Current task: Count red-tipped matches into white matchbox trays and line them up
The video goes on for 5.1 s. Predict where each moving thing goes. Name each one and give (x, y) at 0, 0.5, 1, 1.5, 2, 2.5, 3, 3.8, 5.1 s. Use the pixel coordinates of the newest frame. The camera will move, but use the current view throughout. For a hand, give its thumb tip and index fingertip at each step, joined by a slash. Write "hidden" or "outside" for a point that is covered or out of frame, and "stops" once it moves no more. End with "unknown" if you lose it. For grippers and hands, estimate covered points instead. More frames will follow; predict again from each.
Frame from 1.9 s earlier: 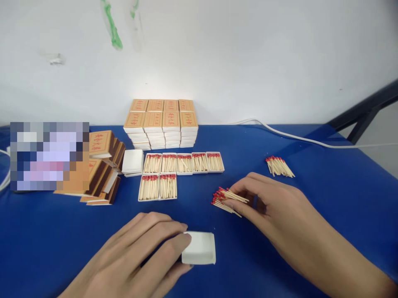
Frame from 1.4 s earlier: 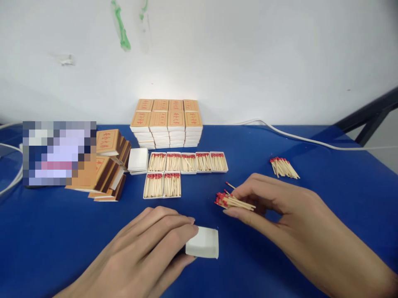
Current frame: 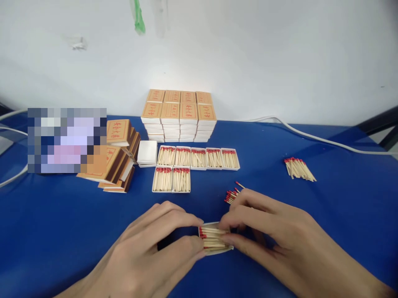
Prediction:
white matchbox tray: (216, 238) (207, 241) (211, 244) (209, 242) (209, 241) (209, 241) (210, 241) (213, 241) (217, 245)
bunch of red-tipped matches: (214, 237) (207, 243) (211, 246) (209, 242) (208, 242) (208, 242) (209, 242) hidden hidden
bunch of red-tipped matches: (233, 196) (233, 196) (233, 196) (233, 196) (237, 208) (237, 203) (238, 204) (214, 239) (216, 243)
left hand: (195, 242)/(209, 247) (208, 254)/(210, 242) (201, 249)/(212, 246) (198, 245)/(208, 233) (199, 248)/(208, 240) (199, 247)/(209, 235) (196, 246)/(204, 234) (201, 246)/(204, 237) (209, 259)/(217, 230)
right hand: (221, 227)/(219, 242) (215, 233)/(222, 246) (220, 228)/(224, 244) (236, 207)/(243, 193) (232, 204)/(237, 213) (234, 200)/(238, 206) (235, 206)/(236, 206) (219, 226)/(211, 232) (226, 236)/(231, 251)

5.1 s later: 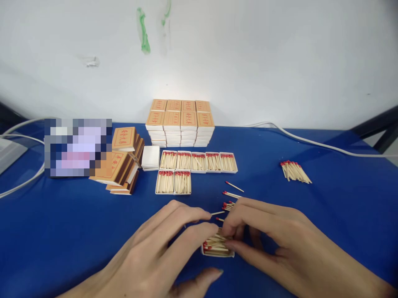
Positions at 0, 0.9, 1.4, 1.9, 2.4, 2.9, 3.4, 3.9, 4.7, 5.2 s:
white matchbox tray: (218, 243) (214, 252) (215, 251) (215, 251) (215, 251) (215, 251) (215, 251) (215, 250) (215, 244) (214, 243)
bunch of red-tipped matches: (216, 241) (237, 207) (237, 207) (236, 205) (231, 202) (225, 210) (225, 211) (225, 205) (214, 240) (214, 242)
left hand: (210, 255)/(217, 228) (206, 251)/(216, 239) (220, 284)/(213, 230) (197, 260)/(217, 226) (198, 271)/(210, 221) outside/(215, 219) (205, 269)/(205, 223) (199, 253)/(204, 233) (206, 245)/(204, 235) (203, 246)/(204, 234)
right hand: (225, 235)/(230, 248) (234, 191)/(235, 189) (232, 189)/(237, 193) (234, 196)/(236, 200) (230, 199)/(233, 208) (222, 217)/(227, 214) (228, 209)/(225, 215) (229, 203)/(231, 211) (222, 240)/(218, 258) (221, 241)/(219, 241)

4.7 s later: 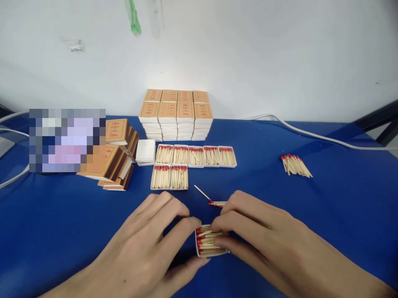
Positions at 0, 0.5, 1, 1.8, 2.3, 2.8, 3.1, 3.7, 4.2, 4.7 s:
white matchbox tray: (212, 240) (211, 239) (209, 236) (209, 235) (210, 234) (209, 236) (208, 236) (206, 234) stops
few red-tipped matches: (218, 204) (218, 204) (218, 204) (218, 204) (218, 204) (218, 204) (218, 204) (218, 204) (221, 208) (214, 225)
left hand: (202, 241)/(201, 231) (199, 243)/(201, 230) (197, 243)/(200, 225) (196, 239)/(201, 225) (196, 237)/(201, 224) (195, 239)/(199, 226) (197, 238)/(200, 228) (192, 235)/(197, 228) (194, 236)/(196, 223) (196, 234)/(198, 222)
right hand: (219, 237)/(215, 254) (218, 238)/(216, 237) (221, 245)/(225, 239) (212, 269)/(218, 269) unknown

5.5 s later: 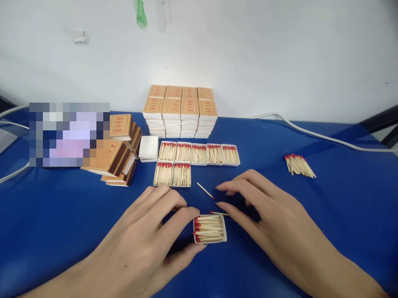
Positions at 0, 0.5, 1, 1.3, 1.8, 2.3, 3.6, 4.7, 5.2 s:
white matchbox tray: (210, 228) (205, 232) (206, 234) (206, 233) (206, 236) (206, 242) (203, 239) (206, 241) (207, 242)
pair of red-tipped matches: (219, 214) (218, 216) (216, 197) (207, 195) (212, 193) (220, 179) hidden hidden hidden
left hand: (196, 230)/(201, 221) (192, 230)/(194, 229) (193, 231)/(195, 227) (193, 231)/(192, 225) (194, 236)/(194, 226) (197, 243)/(193, 231) (195, 242)/(190, 234) (200, 263)/(216, 257) (201, 263)/(217, 250)
right hand: (223, 200)/(218, 193) (226, 209)/(225, 216) (227, 200)/(212, 188) (208, 197)/(204, 195) (212, 191)/(218, 197) (222, 178)/(218, 175) (201, 238)/(199, 244) unknown

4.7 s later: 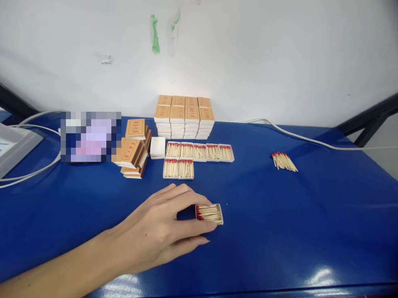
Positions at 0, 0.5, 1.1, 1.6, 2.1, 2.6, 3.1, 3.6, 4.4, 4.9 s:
white matchbox tray: (209, 214) (210, 215) (209, 219) (208, 215) (220, 194) (214, 192) (207, 178) (202, 170) stops
left hand: (205, 233)/(217, 227) (205, 233)/(217, 222) (204, 225)/(203, 221) (200, 220)/(207, 208) (193, 206)/(202, 190) (187, 199)/(195, 192) (192, 204)/(199, 203) (188, 203)/(196, 204) (150, 166)/(167, 155) (151, 161)/(163, 160)

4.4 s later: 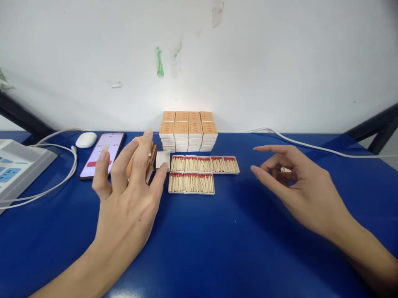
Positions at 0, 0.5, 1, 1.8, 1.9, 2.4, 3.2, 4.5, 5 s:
white matchbox tray: (163, 160) (164, 160) (209, 223) (215, 235) (215, 236) (216, 239) hidden (216, 237) (216, 235)
bunch of red-tipped matches: (286, 171) (286, 171) (286, 171) (287, 167) (281, 167) (260, 173) (259, 172) (257, 171) (255, 179)
left hand: (155, 182)/(171, 171) (156, 177)/(168, 175) (203, 250)/(226, 237) (224, 253)/(215, 235) (223, 255)/(215, 237) (214, 245)/(215, 236) unknown
right hand: (252, 167)/(255, 152) (312, 140)/(315, 132) (301, 151)/(305, 156) (274, 162)/(293, 172) (272, 162)/(288, 172) (252, 172)/(256, 172) (253, 177)/(256, 180) (248, 183)/(254, 188) (250, 180)/(252, 187)

